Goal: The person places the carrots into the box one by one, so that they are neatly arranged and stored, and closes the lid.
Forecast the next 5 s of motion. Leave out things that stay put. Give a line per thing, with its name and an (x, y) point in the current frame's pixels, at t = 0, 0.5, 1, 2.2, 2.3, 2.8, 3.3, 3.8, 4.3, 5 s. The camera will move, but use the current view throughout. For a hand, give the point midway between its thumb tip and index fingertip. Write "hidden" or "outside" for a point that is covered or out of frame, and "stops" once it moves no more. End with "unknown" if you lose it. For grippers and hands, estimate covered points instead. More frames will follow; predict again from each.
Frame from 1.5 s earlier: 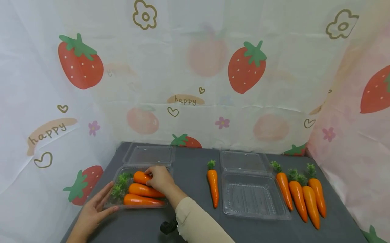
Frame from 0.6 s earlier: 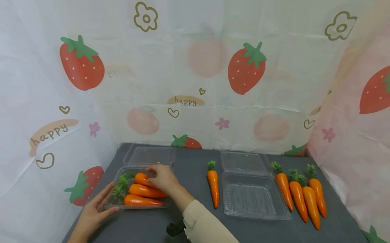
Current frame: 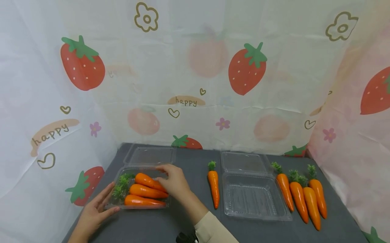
orange toy carrot: (214, 185) (214, 185) (214, 185) (211, 179) (211, 180) (208, 180) (206, 179) (203, 177) (199, 174) (190, 171)
right hand: (156, 169) (171, 168) (187, 169) (204, 174) (204, 174) (205, 174) (205, 175) (201, 173) (198, 171) (188, 167)

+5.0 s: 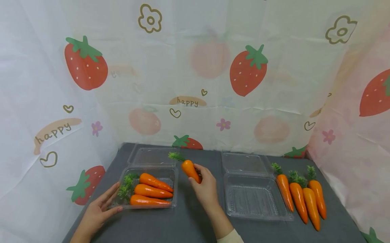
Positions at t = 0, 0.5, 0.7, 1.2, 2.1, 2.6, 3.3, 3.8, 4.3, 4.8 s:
orange toy carrot: (191, 171) (181, 168) (176, 168) (166, 167) (155, 172) (151, 177) stops
right hand: (189, 167) (180, 165) (176, 165) (167, 165) (156, 170) (152, 173) (151, 175) (151, 175) stops

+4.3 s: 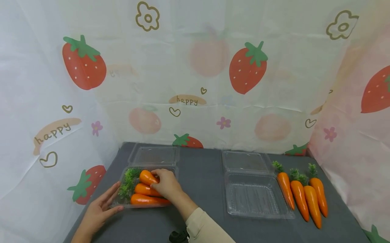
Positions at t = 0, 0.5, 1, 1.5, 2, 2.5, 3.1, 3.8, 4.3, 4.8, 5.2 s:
right hand: (152, 175) (154, 175) (159, 174) (165, 173) (171, 170) (178, 166) stops

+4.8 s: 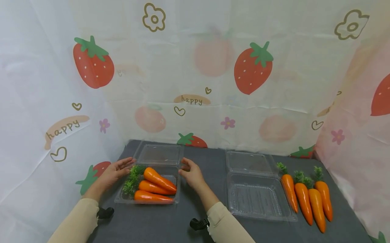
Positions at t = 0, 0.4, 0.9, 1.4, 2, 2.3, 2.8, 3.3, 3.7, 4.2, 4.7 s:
left hand: (134, 160) (134, 161) (133, 162) (133, 162) (133, 162) (133, 162) (133, 163) (133, 163) (133, 163) (132, 164) (125, 162)

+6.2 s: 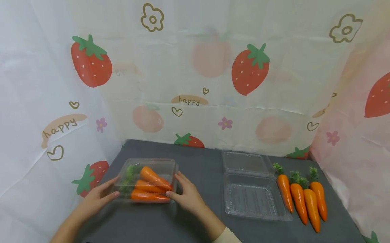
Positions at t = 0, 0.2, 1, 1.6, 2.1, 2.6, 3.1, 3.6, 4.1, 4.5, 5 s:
clear plastic clamshell box: (147, 181) (149, 178) (151, 175) stops
left hand: (123, 180) (126, 178) (127, 175) (124, 178) (125, 184) (126, 184) (126, 184) (125, 184) (119, 177) (126, 165) (154, 166)
right hand: (170, 178) (172, 176) (175, 176) (175, 179) (172, 184) (172, 185) (172, 185) (176, 181) (180, 178) (184, 178) (198, 180)

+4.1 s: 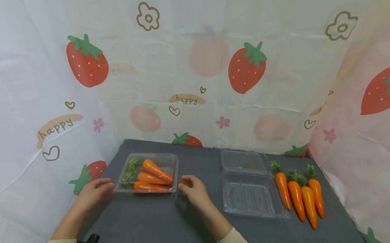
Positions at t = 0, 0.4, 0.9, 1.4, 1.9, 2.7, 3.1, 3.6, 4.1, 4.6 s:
left hand: (116, 177) (124, 165) (152, 165) (180, 171) (205, 183) (227, 192) (231, 192) (231, 194) (230, 196) (223, 195)
right hand: (178, 177) (182, 177) (196, 179) (212, 180) (234, 181) (268, 183) (277, 181) (279, 181) (277, 181) (275, 181)

